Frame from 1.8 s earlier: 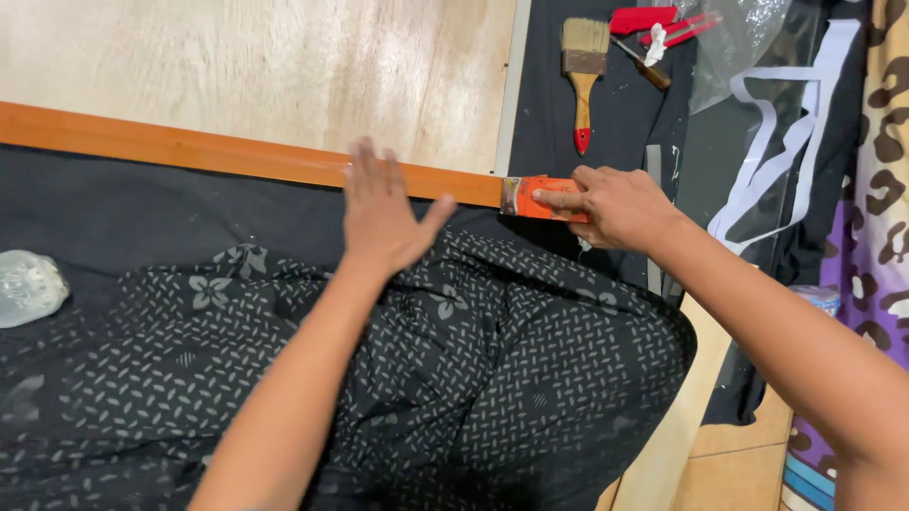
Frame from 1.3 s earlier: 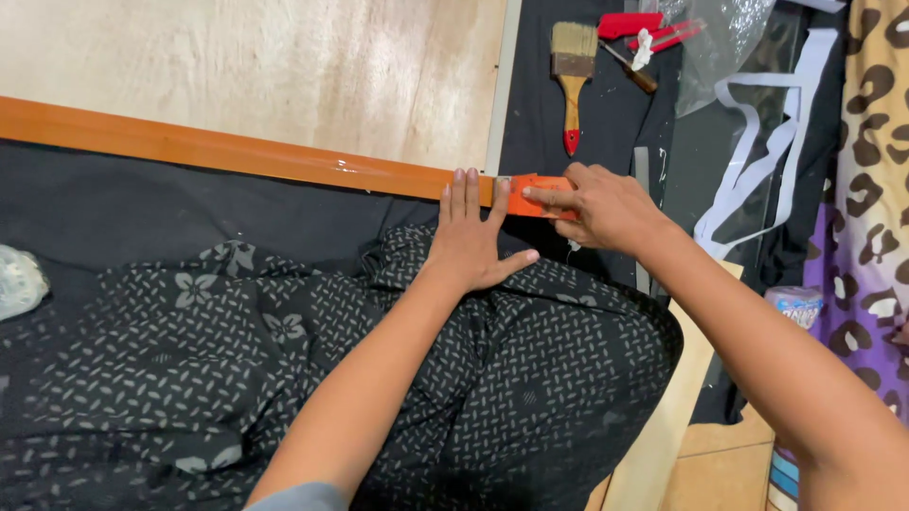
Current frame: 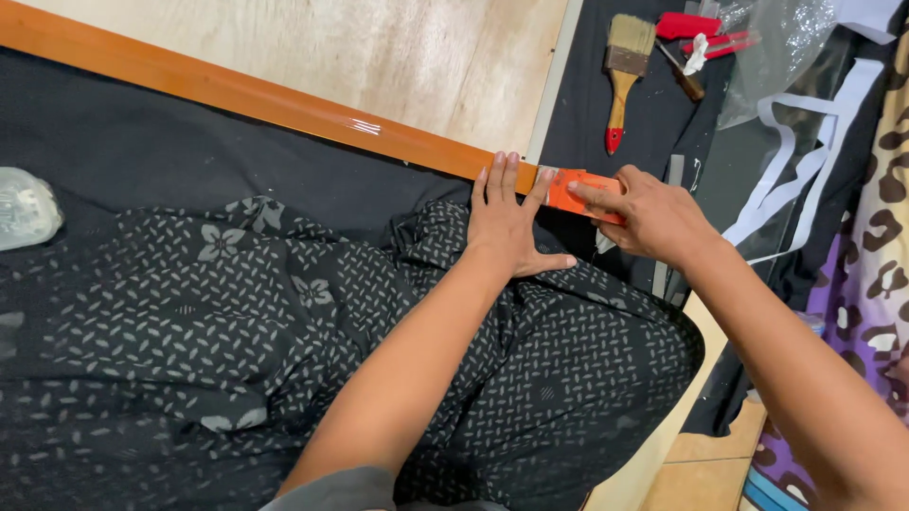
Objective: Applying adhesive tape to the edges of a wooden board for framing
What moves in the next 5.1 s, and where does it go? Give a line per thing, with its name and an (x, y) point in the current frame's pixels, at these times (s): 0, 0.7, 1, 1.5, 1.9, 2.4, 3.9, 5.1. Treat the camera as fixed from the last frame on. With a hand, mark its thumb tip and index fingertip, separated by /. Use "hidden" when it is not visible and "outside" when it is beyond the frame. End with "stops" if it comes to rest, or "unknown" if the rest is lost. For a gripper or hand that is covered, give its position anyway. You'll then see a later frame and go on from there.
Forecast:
orange tape dispenser with brown tape: (588, 196) (584, 193) (579, 192) (556, 183) (627, 197) (597, 150) (615, 152) (615, 152)
left hand: (576, 262)/(546, 171) (576, 264)/(544, 170) (575, 259)/(534, 171) (578, 254)/(537, 166) (543, 204)/(521, 146) (518, 157)/(475, 109) outside outside
right hand: (603, 223)/(582, 194) (598, 223)/(575, 191) (595, 220)/(569, 188) (577, 200)/(582, 188) (615, 183)/(609, 152) (620, 152)/(625, 130) (481, 198)/(493, 145) (80, 128)/(61, 14)

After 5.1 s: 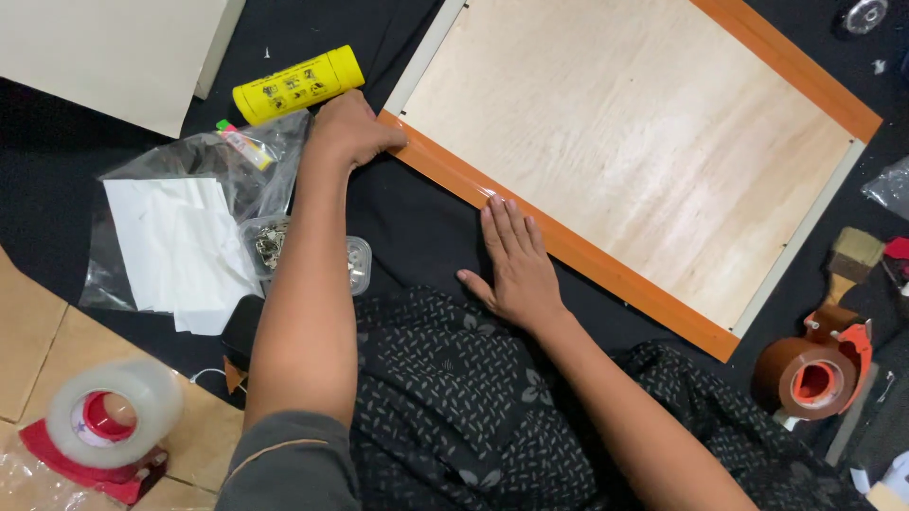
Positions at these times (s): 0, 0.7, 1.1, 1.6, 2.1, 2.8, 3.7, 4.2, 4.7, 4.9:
small crumpled white tissue: (785, 419) (785, 419) (785, 419) (785, 419) (803, 413) (541, 212) (407, 135) (442, 163) (514, 209) (639, 283)
left hand: (397, 144)/(371, 133) (396, 145)/(369, 129) (428, 159)/(392, 119) (579, 258)/(564, 198) (508, 209)/(491, 154) (392, 182)/(390, 119) (374, 142)/(368, 106) (420, 164)/(397, 121) (410, 177)/(384, 121) (393, 175)/(385, 116)
right hand: (459, 272)/(485, 207) (537, 312)/(560, 242) (654, 342)/(687, 308) (782, 387)/(775, 383) (814, 425)/(818, 432) (548, 224)/(545, 209) (385, 201)/(392, 133) (407, 228)/(430, 166) (461, 270)/(509, 211) (574, 316)/(635, 279)

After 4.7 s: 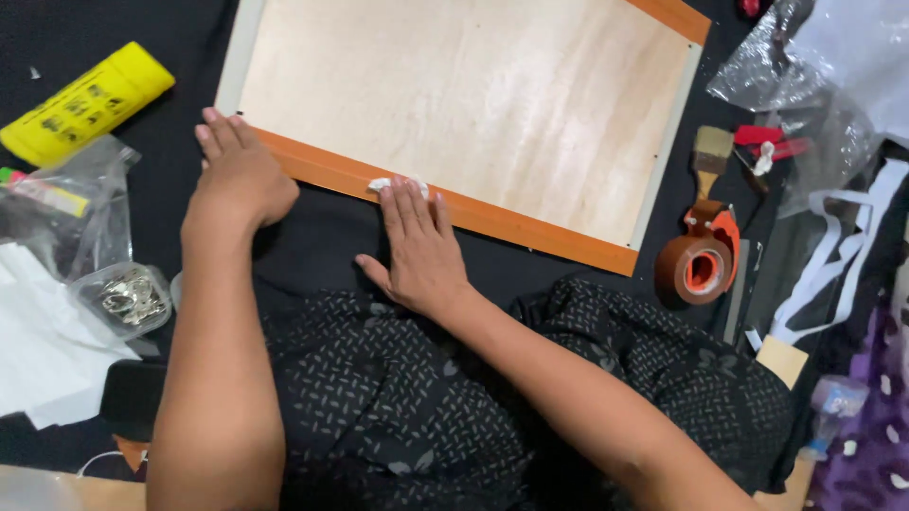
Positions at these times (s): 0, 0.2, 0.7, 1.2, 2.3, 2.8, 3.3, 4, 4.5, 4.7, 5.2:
framed wooden board with taped edges: (462, 97) (462, 97) (462, 97) (462, 97) (462, 97) (462, 97) (462, 97) (462, 59) (471, 51) (477, 6) (493, 84)
small crumpled white tissue: (398, 185) (536, 228) (565, 238) (313, 162) (625, 256) (622, 285) stops
left hand: (278, 176)/(229, 121) (255, 178)/(227, 115) (256, 172)/(240, 119) (276, 173)/(233, 123) (236, 155)/(216, 99) (432, 179)/(367, 106) (542, 243)/(485, 244) (480, 220)/(461, 235) (467, 206)/(451, 231) (461, 202)/(435, 206) (283, 100)/(172, 3)
right hand: (360, 261)/(391, 188) (484, 276)/(531, 225) (510, 250)/(555, 228) (266, 239)/(291, 172) (582, 266)/(615, 245) (590, 280)/(611, 281) (599, 207)/(620, 193) outside outside outside (689, 80)/(721, 56)

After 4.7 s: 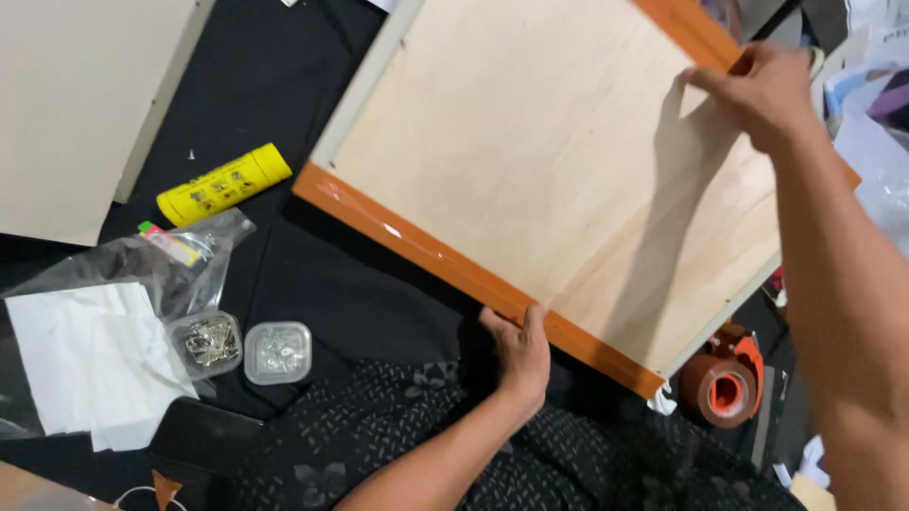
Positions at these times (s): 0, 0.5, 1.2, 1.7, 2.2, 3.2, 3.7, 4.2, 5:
framed wooden board with taped edges: (561, 149) (583, 234) (589, 194) (557, 220) (547, 212) (516, 191) stops
left hand: (532, 310)/(505, 306) (423, 239)/(363, 173) (471, 230)/(435, 160) (458, 230)/(431, 169) (434, 262)/(388, 232) (574, 341)/(555, 326) (565, 438)/(559, 422) (552, 401)/(549, 384) outside
right hand: (688, 81)/(728, 71) (753, 230)/(782, 212) (669, 289)/(684, 281) (660, 286)/(675, 279) (674, 288)/(693, 282) (656, 387)/(646, 396) (690, 391)/(663, 395) (710, 421)/(706, 407) (718, 437)/(715, 418)

